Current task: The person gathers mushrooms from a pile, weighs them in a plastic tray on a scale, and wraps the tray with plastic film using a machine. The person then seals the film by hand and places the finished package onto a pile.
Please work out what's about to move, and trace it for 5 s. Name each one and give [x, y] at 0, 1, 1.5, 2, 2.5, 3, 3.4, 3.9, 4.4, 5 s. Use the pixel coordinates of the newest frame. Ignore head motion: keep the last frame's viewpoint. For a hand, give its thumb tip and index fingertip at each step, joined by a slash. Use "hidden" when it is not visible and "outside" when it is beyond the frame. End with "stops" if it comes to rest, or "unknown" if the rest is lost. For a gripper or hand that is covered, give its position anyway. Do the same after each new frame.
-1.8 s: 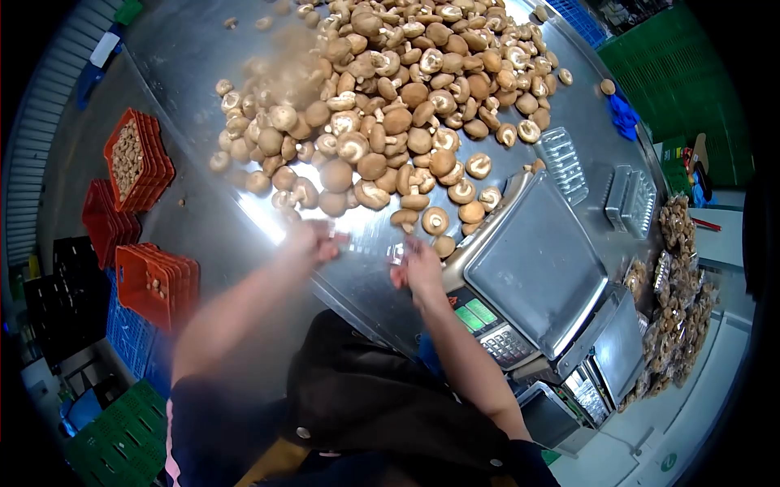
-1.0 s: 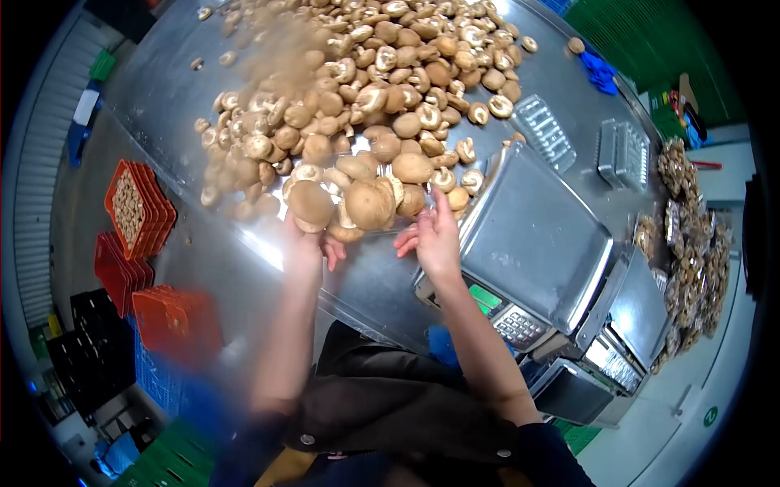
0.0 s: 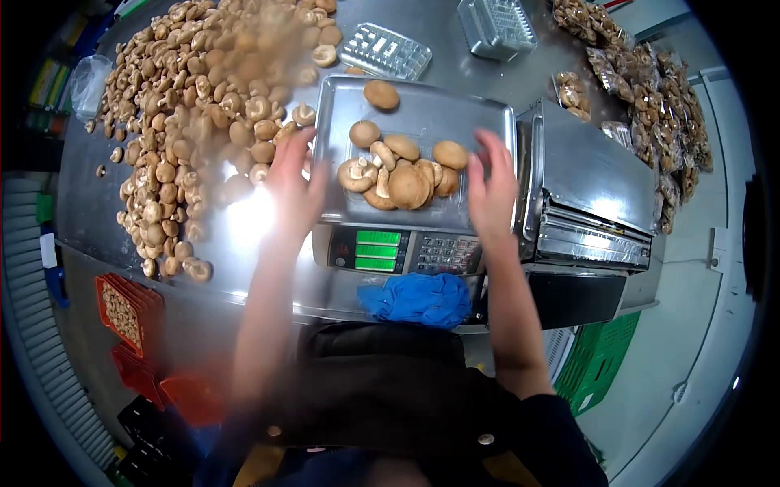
clear plastic tray of mushrooms: [405, 173] [405, 173] [405, 173] [392, 172] [393, 172] [405, 168] [412, 166] [405, 167] [572, 194] [635, 199]
small brown mushroom: [364, 134] [364, 134] [364, 134] [330, 120] hidden hidden hidden hidden hidden hidden
left hand: [320, 163]/[314, 130] [229, 226]/[224, 212] [293, 155]/[281, 127] [346, 121]/[339, 106] [237, 220]/[212, 205] [388, 145]/[375, 121] [358, 145]/[351, 120] [345, 181]/[340, 154] [518, 213]/[512, 170] [590, 223]/[612, 208]
right hand: [475, 159]/[480, 135] [370, 140]/[364, 112] [398, 214]/[396, 171] [393, 183]/[392, 142] [428, 159]/[433, 124] [418, 163]/[426, 135] [449, 153]/[466, 123] [461, 194]/[471, 160] [593, 215]/[600, 183] [653, 247]/[661, 232]

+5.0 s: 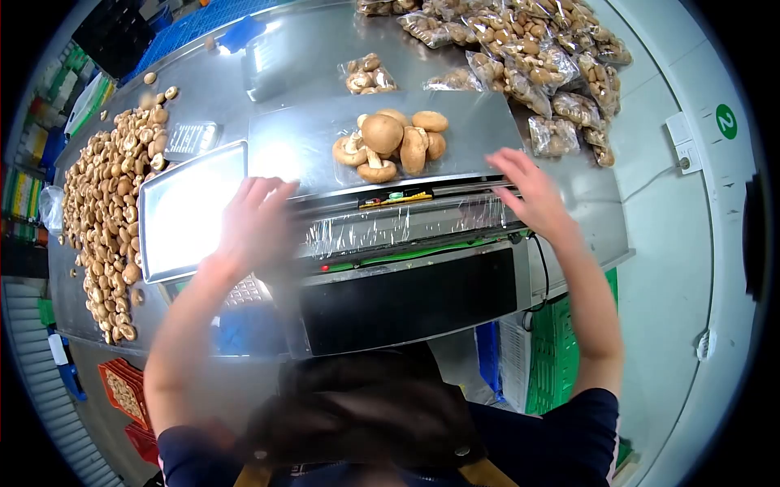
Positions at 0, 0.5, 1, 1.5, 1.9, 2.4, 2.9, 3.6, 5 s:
clear plastic tray of mushrooms: [390, 144] [390, 144] [406, 177] [395, 307] [353, 379] [316, 453] [324, 399] hidden hidden
clear plastic tray of mushrooms: [191, 139] [191, 139] [191, 139] [191, 139] [191, 139] [191, 139] [191, 139] [191, 139] [176, 144]
clear plastic wrapping film: [402, 226] [395, 223] [400, 177] [400, 221] [400, 221] [400, 221] [400, 221] [400, 221] hidden
left hand: [282, 213]/[297, 182] [207, 234]/[228, 245] [334, 152]/[327, 164] [326, 292]/[321, 299] [281, 364]/[279, 370] [283, 390]/[290, 377] [355, 384]/[351, 407] [244, 334]/[258, 335] [134, 276]/[130, 266]
right hand: [500, 188]/[492, 158] [579, 201]/[561, 200] [482, 143]/[479, 164] [465, 275]/[467, 286] [438, 350]/[437, 365] [290, 419]/[287, 415] [341, 367]/[341, 374] [271, 144]/[278, 171] [174, 163]/[172, 133]

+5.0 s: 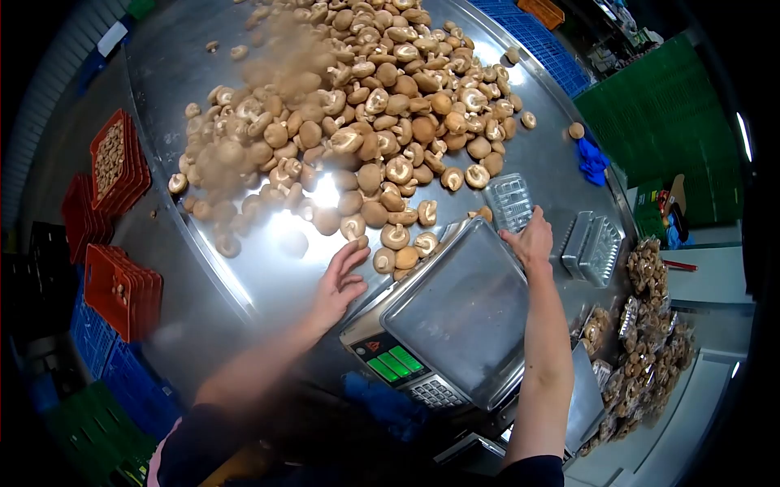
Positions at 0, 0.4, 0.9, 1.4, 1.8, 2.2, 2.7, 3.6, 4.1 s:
clear plastic tray of mushrooms: [512, 203] [446, 202] [288, 305] [314, 163] [311, 191] [331, 225] [471, 325] [473, 336] [473, 336]
brown mushroom: hidden hidden hidden hidden hidden hidden [476, 290] [533, 292] hidden
left hand: [365, 282]/[358, 245] [307, 279]/[284, 190] [248, 310]/[254, 310] [279, 165]/[279, 156] [272, 199]/[275, 186] [282, 230]/[287, 212] [429, 340]/[438, 316] [531, 293]/[526, 285] [291, 270]/[286, 253]
right hand: [505, 234]/[535, 211] [432, 287]/[450, 199] [321, 325]/[327, 307] [350, 176]/[346, 172] [355, 206]/[346, 203] [381, 252]/[391, 230] [500, 358]/[513, 345] [509, 390]/[520, 379] [508, 369]/[522, 356]

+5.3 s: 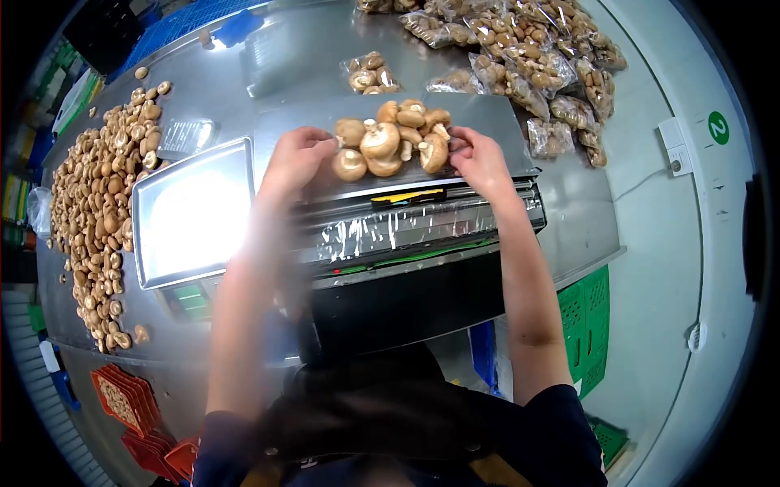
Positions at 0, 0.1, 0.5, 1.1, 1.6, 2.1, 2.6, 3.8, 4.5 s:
clear plastic tray of mushrooms: [390, 142] [404, 143] [412, 145] [412, 145] [432, 171] [409, 299] [384, 377] outside hidden
clear plastic wrapping film: [402, 229] [402, 229] [402, 229] [427, 198] [412, 170] [409, 226] [409, 226] [409, 226] hidden
left hand: [334, 140]/[332, 140] [351, 139]/[347, 139] [256, 223]/[274, 196] [201, 200]/[225, 205] [363, 150]/[351, 156] [343, 294]/[336, 298] [324, 370]/[320, 375] [198, 358]/[200, 348] [123, 298]/[99, 293]
right hand: [453, 158]/[450, 133] [463, 158]/[460, 134] [533, 200]/[524, 176] [590, 184]/[579, 178] [497, 146]/[507, 154] [471, 270]/[474, 272] [439, 353]/[443, 361] outside [119, 205]/[122, 195]

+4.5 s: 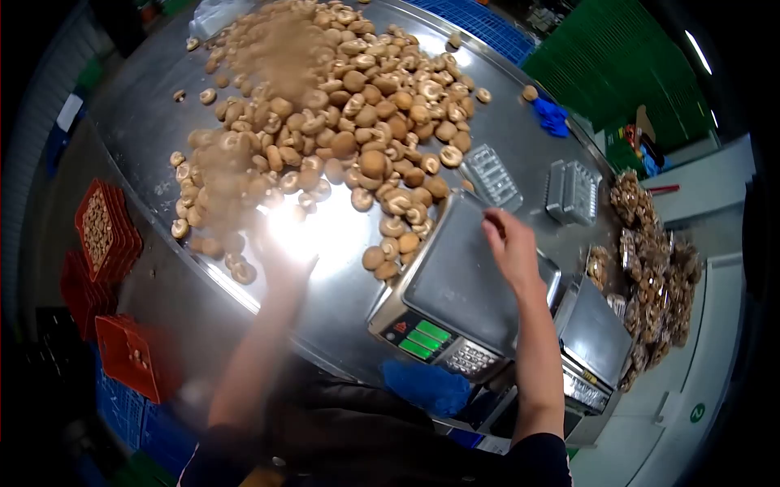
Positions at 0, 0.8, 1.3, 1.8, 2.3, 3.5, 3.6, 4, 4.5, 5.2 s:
clear plastic tray of mushrooms: [492, 178] [486, 172] [461, 160] [306, 312] [288, 211] [445, 266] [467, 275] [484, 289] [498, 294] [483, 293]
left hand: [317, 253]/[289, 216] [290, 167]/[258, 146] [256, 225]/[228, 216] [258, 311]/[262, 315] [255, 222]/[255, 212] [401, 277]/[407, 257] [423, 281]/[427, 265] [445, 278]/[449, 258] [504, 308]/[519, 280] [499, 293]/[505, 273]
right hand: [490, 225]/[492, 215] [486, 199]/[504, 167] [455, 196]/[463, 156] [338, 285]/[308, 310] [324, 222]/[323, 218] [481, 297]/[480, 281] [497, 310]/[502, 294] [505, 330]/[523, 313] [506, 329]/[527, 314] [502, 294]/[518, 277]

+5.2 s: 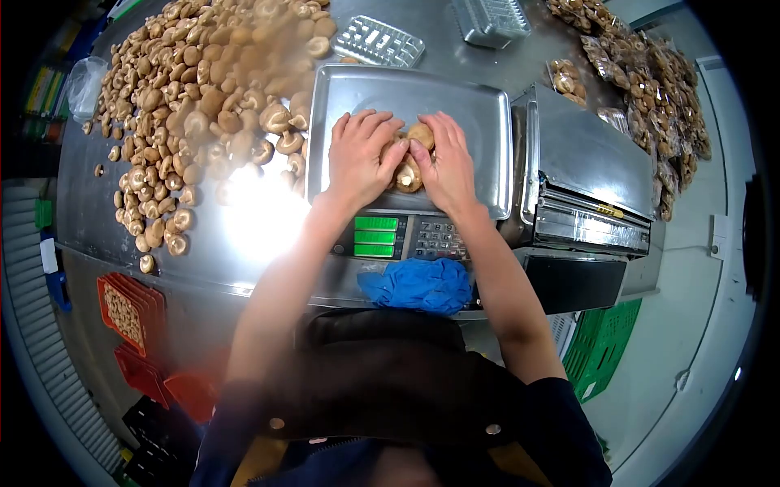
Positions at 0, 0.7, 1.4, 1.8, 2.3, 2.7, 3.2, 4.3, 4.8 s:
clear plastic tray of mushrooms: [392, 156] [397, 166] [399, 165] [394, 158] [570, 172] [620, 177] [637, 187] [630, 282] [578, 309]
brown mushroom: hidden [299, 284] [450, 173] [436, 158] [581, 169] [643, 181] [640, 179] hidden hidden
clear plastic wrapping film: [594, 229] [594, 229] [594, 229] [594, 229] [594, 229] [594, 229] [597, 228] [615, 258] [591, 227]
left hand: [402, 146]/[399, 120] [310, 281]/[295, 255] [340, 174]/[314, 144] [327, 154]/[324, 130] [542, 176]/[525, 144] [606, 174]/[592, 150] [591, 227]/[607, 218] [616, 274]/[607, 269] [531, 289]/[533, 309]
right hand: [412, 146]/[426, 117] [474, 202]/[470, 186] [432, 183]/[469, 145] [447, 159]/[469, 142] [616, 189]/[613, 161] [650, 181]/[644, 167] [644, 238]/[643, 230] [648, 268]/[643, 276] [613, 290]/[609, 307]

